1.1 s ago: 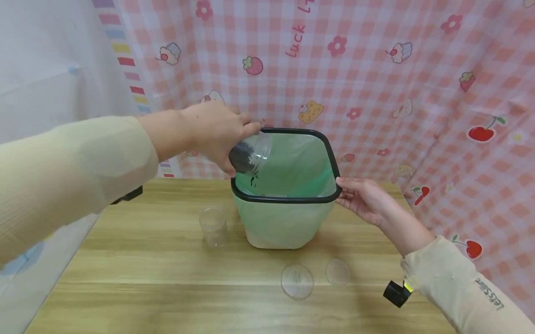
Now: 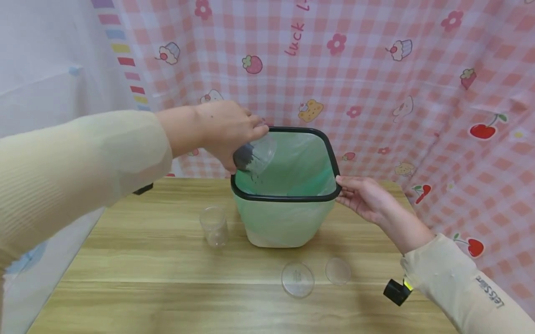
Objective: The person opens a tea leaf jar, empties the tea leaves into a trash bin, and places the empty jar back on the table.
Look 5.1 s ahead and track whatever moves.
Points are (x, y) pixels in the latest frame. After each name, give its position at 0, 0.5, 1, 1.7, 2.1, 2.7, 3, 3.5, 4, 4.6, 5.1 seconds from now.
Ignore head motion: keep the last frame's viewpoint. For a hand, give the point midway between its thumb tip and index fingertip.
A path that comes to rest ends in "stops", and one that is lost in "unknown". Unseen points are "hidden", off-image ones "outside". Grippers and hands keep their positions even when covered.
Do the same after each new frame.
clear plastic tea jar: (248, 148) (249, 147) (250, 148) (248, 142) (254, 143) (263, 160) (264, 156) (263, 161) (255, 165) (251, 162) (240, 155)
left hand: (252, 152) (252, 149) (253, 149) (250, 144) (261, 145) (276, 172) (275, 166) (277, 173) (259, 168) (251, 162) (241, 152)

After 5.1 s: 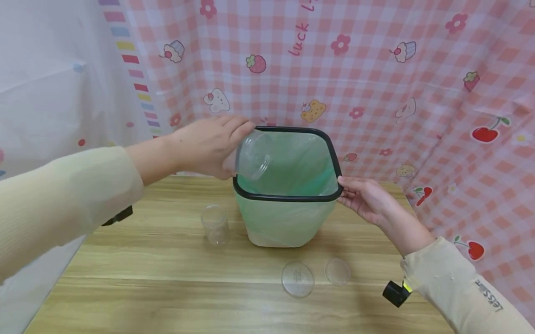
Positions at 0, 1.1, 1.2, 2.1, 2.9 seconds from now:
clear plastic tea jar: (243, 154) (184, 153) (183, 158) (190, 197) (200, 210)
left hand: (244, 151) (189, 154) (187, 160) (194, 195) (201, 206)

